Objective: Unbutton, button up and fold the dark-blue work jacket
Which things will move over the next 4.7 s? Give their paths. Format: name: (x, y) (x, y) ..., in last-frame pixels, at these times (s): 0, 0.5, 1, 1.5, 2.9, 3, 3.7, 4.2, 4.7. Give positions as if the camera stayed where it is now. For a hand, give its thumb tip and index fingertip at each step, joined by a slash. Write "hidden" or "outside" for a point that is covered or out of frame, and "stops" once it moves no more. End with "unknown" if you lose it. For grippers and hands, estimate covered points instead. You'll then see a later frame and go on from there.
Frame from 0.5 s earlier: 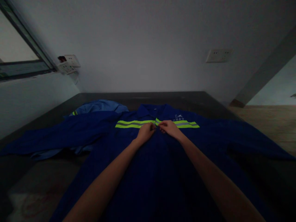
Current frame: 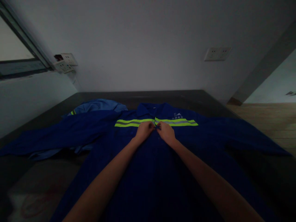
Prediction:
right hand: (158, 129)/(156, 126) (158, 123)/(157, 121) (158, 125)/(156, 123) stops

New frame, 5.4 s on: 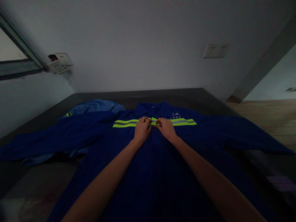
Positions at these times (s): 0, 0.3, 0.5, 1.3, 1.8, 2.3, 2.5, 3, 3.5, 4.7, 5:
dark-blue work jacket with reflective stripes: (153, 154) (153, 154) (153, 154) (151, 152) (150, 152) (151, 148) stops
left hand: (150, 126)/(152, 123) (151, 127)/(152, 125) (150, 128)/(152, 126) (145, 114)/(147, 110) (132, 110)/(130, 111) (128, 104)/(127, 107) (129, 106)/(128, 109) (146, 112)/(142, 107) (146, 110)/(143, 105) (150, 143)/(153, 142) (151, 145)/(152, 143)
right hand: (155, 125)/(156, 124) (155, 126)/(157, 125) (155, 126)/(157, 125) (157, 116)/(156, 113) (167, 108)/(169, 107) (166, 104)/(167, 103) (165, 105)/(167, 105) (159, 109)/(161, 105) (160, 108)/(161, 104) (159, 145)/(158, 140) (158, 145)/(158, 140)

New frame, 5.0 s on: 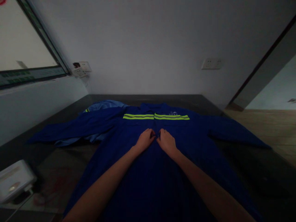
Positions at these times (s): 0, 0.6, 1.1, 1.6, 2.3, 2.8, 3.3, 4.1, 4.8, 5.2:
left hand: (154, 137)/(155, 136) (156, 134)/(157, 134) (156, 134)/(156, 134) (156, 134)/(156, 134) (155, 134)/(156, 134) (154, 135)/(156, 129) stops
right hand: (160, 137)/(160, 134) (160, 130)/(159, 131) (159, 132)/(158, 132) (159, 131)/(158, 131) (160, 133)/(156, 132) stops

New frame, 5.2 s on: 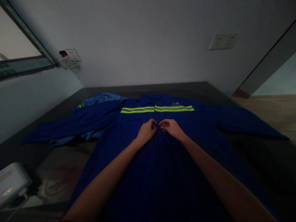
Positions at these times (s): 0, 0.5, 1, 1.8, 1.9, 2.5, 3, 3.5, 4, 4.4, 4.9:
left hand: (155, 129)/(157, 125) (155, 130)/(157, 127) (154, 146)/(158, 138) (155, 160)/(161, 156) (155, 157)/(161, 156) (159, 159)/(160, 156) (159, 159)/(160, 158) (160, 159)/(161, 157) (159, 159)/(160, 159) (158, 160)/(158, 159) (159, 159)/(160, 158)
right hand: (161, 128)/(158, 126) (160, 129)/(157, 130) (167, 143)/(163, 134) (172, 163)/(170, 160) (164, 165)/(165, 164) (169, 164)/(166, 162) (168, 158)/(165, 157) (165, 156)/(164, 155) (164, 158)/(165, 158) (164, 158)/(163, 158) (166, 157)/(163, 156)

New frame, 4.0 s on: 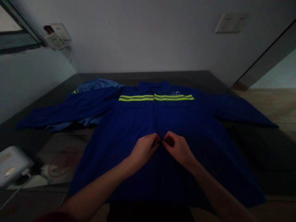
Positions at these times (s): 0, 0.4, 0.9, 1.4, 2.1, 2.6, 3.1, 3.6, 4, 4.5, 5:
left hand: (158, 144)/(159, 143) (156, 144)/(157, 144) (158, 143)/(159, 143) (157, 143)/(159, 143) (156, 142)/(158, 142) (156, 143)/(154, 140) (157, 141)/(157, 136) (158, 142)/(158, 137) (156, 142)/(156, 141) (158, 144)/(156, 147) (158, 144)/(156, 146)
right hand: (163, 142)/(164, 142) (163, 142)/(162, 143) (165, 141)/(162, 140) (163, 141)/(160, 143) (163, 140)/(159, 141) (161, 142)/(158, 142) (160, 142)/(161, 144) (160, 142)/(161, 143) stops

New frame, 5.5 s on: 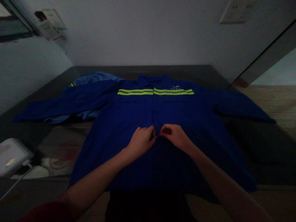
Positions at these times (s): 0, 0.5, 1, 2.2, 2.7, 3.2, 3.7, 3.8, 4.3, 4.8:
left hand: (156, 136)/(155, 137) (148, 137)/(151, 126) (147, 127)/(150, 117) (149, 147)/(154, 145) (155, 151)/(156, 148) (156, 151)/(156, 151) (155, 151)/(157, 152) (156, 151)/(156, 151) (156, 151)/(157, 152) (153, 151)/(156, 153)
right hand: (160, 135)/(161, 135) (169, 135)/(167, 126) (166, 127)/(164, 117) (157, 158)/(159, 157) (166, 155)/(162, 151) (168, 150)/(166, 149) (165, 153)/(161, 149) (167, 152)/(163, 148) (167, 151)/(160, 149) (164, 151)/(158, 149)

